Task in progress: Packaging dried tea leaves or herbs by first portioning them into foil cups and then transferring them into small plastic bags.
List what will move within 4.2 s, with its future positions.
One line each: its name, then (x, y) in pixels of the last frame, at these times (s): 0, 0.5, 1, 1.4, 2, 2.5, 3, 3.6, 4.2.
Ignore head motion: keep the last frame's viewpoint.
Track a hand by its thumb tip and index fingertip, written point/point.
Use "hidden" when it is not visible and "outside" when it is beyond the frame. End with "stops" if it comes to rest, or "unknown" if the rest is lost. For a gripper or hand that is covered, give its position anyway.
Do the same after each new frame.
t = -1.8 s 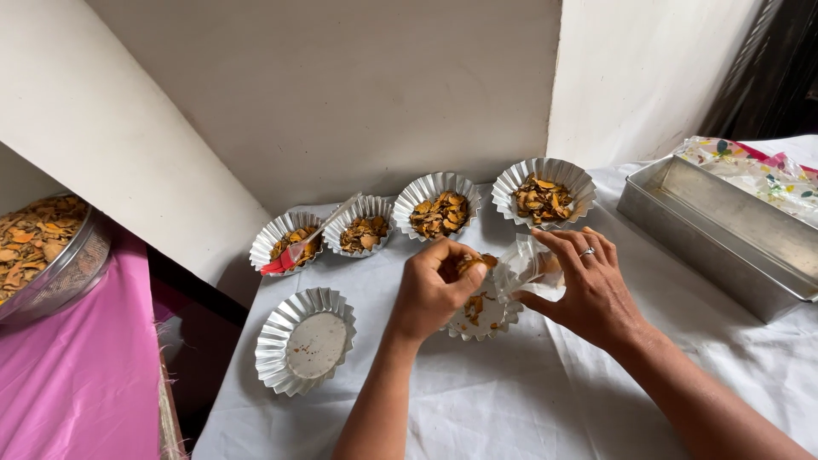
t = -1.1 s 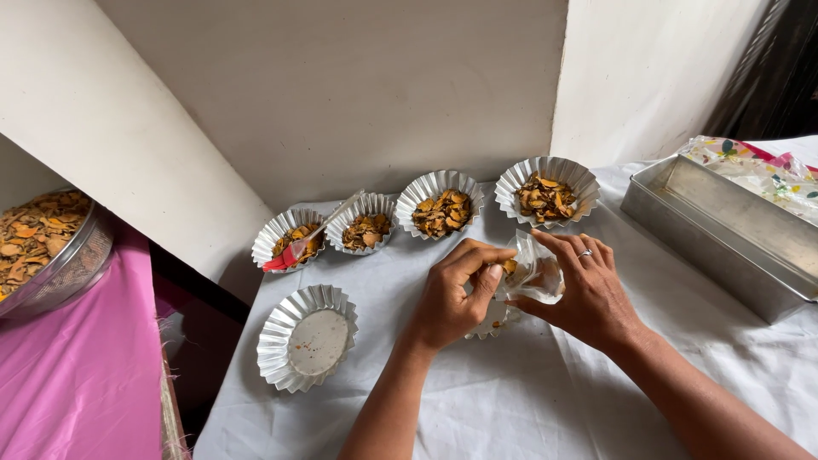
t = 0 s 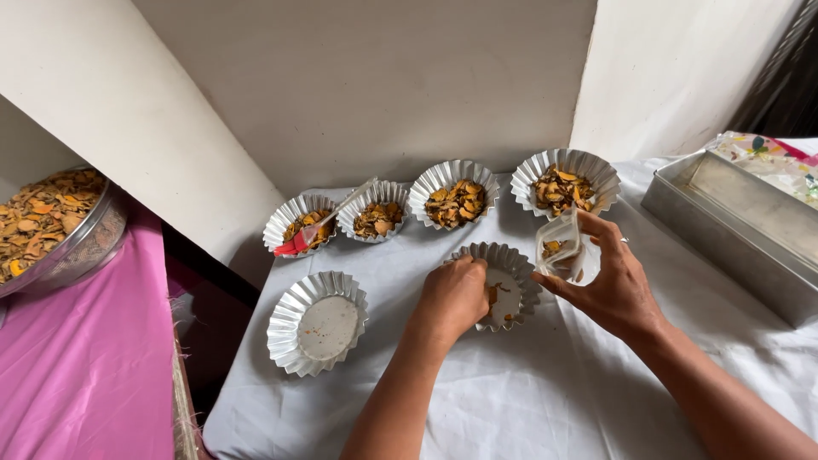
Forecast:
small clear zip bag of dried herbs: (562, 249) (556, 255) (556, 257) (548, 268) (548, 265) (555, 257) stops
left hand: (480, 287)/(481, 282) (488, 297)/(493, 288) (486, 292)/(492, 290) (523, 258)/(522, 244) (516, 247)/(516, 243) (479, 313)/(494, 290) (483, 301)/(497, 295) (488, 280)/(503, 283) (491, 291)/(502, 289)
right hand: (535, 279)/(579, 210) (540, 292)/(570, 217) (536, 293)/(565, 219) (530, 301)/(553, 225) (532, 301)/(556, 222) (538, 295)/(563, 218) stops

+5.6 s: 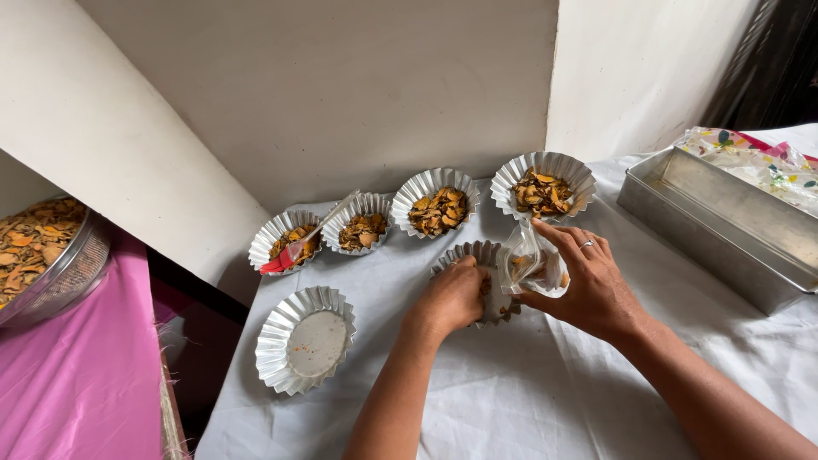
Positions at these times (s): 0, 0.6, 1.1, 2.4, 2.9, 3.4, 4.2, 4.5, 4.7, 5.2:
small clear zip bag of dried herbs: (532, 262) (531, 264) (532, 266) (554, 244) (550, 246) (550, 248) (542, 254) (532, 265) (533, 266) (542, 251)
left hand: (475, 301)/(483, 291) (479, 293)/(476, 295) (504, 261)/(512, 248) (468, 296)/(474, 287) (466, 300)/(474, 297) (469, 310)/(473, 311) (482, 300)/(486, 298) (479, 262)/(478, 251) (502, 262)/(507, 253) (484, 252)/(479, 244)
right hand: (520, 299)/(535, 223) (522, 299)/(534, 224) (520, 300)/(531, 224) (538, 280)/(561, 203) (537, 283)/(558, 205) (536, 284)/(557, 207) (532, 287)/(549, 213) (522, 294)/(535, 231) (519, 297)/(530, 231) (531, 284)/(547, 215)

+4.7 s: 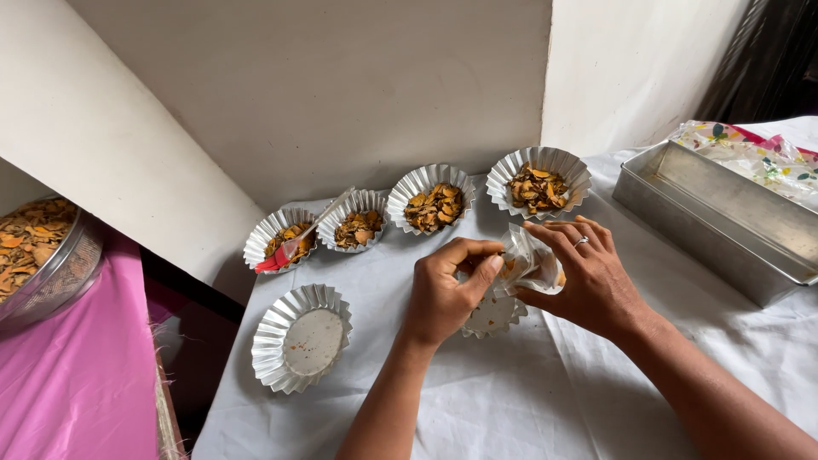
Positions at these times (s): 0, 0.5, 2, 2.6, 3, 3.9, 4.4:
small clear zip bag of dried herbs: (530, 262) (539, 247) (538, 248) (534, 258) (532, 257) (542, 248) (539, 250)
left hand: (499, 258)/(504, 249) (481, 248)/(476, 240) (484, 296)/(486, 298) (499, 242)/(503, 247) (501, 243)/(495, 240) (478, 291)/(475, 297) (482, 295)/(479, 295)
right hand: (517, 293)/(527, 226) (529, 279)/(544, 210) (528, 281)/(543, 210) (520, 290)/(530, 219) (519, 290)/(530, 218) (529, 277)/(546, 209) (529, 279)/(543, 212)

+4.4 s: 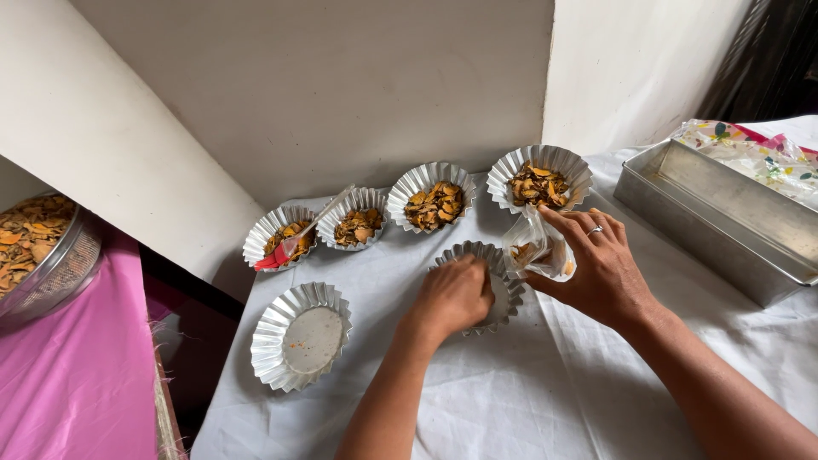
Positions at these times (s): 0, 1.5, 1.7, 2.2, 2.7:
small clear zip bag of dried herbs: (538, 248) (530, 256) (534, 255) (534, 255) (535, 287)
left hand: (481, 293)/(478, 292) (507, 264)/(508, 256) (507, 265)/(510, 264) (528, 273)/(504, 217) (525, 265)/(519, 273)
right hand: (528, 277)/(542, 210) (507, 297)/(536, 223) (541, 248)/(534, 233) (543, 240)/(537, 252) (523, 273)/(531, 281)

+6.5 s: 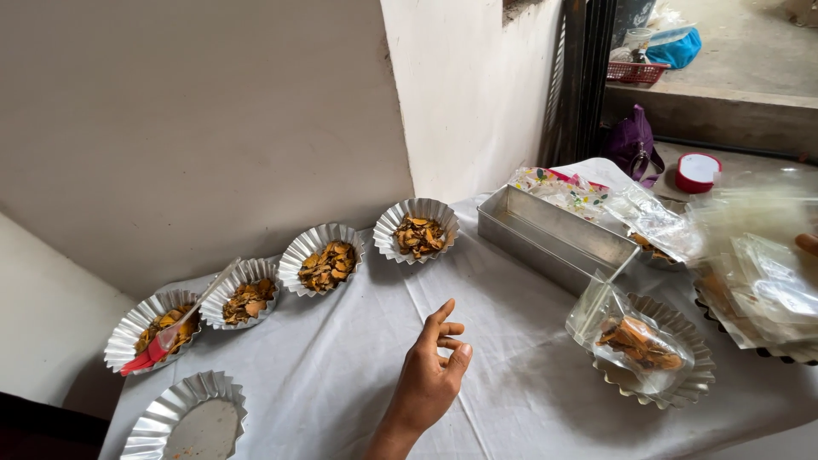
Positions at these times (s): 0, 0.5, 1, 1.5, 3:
stack of clear plastic bags: hidden hidden (659, 160) (561, 224) (561, 224)
empty clear plastic bag: (654, 220) (654, 220) (654, 220) (654, 220) (627, 186)
left hand: (466, 347)/(452, 303) (444, 360)/(436, 317) (439, 361)/(431, 320) (441, 367)/(434, 326) (440, 372)/(438, 334)

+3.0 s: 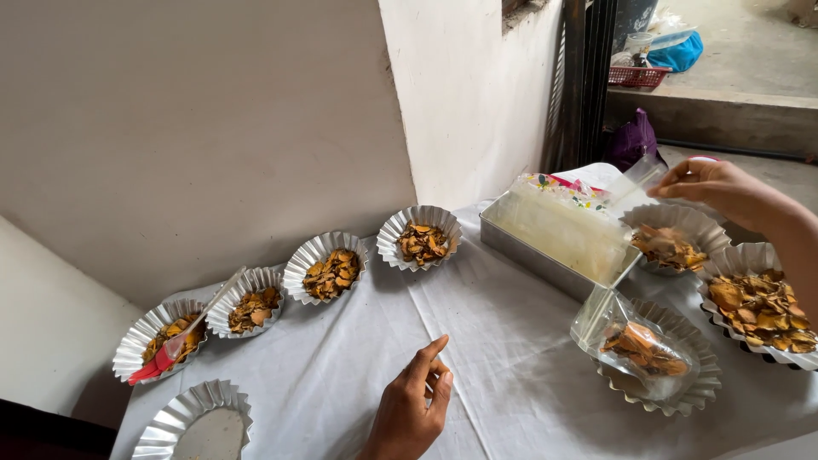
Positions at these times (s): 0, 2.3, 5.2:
large fluted tin of dried herbs: (764, 307) (614, 259) (440, 359)
fluted tin of dried herbs: (327, 268) (327, 268) (319, 372)
left hand: (448, 378)/(445, 339) (385, 396)/(385, 360) (344, 424)/(350, 409)
right hand: (657, 198)/(657, 189) (643, 198)/(632, 185) (619, 186)/(604, 186)

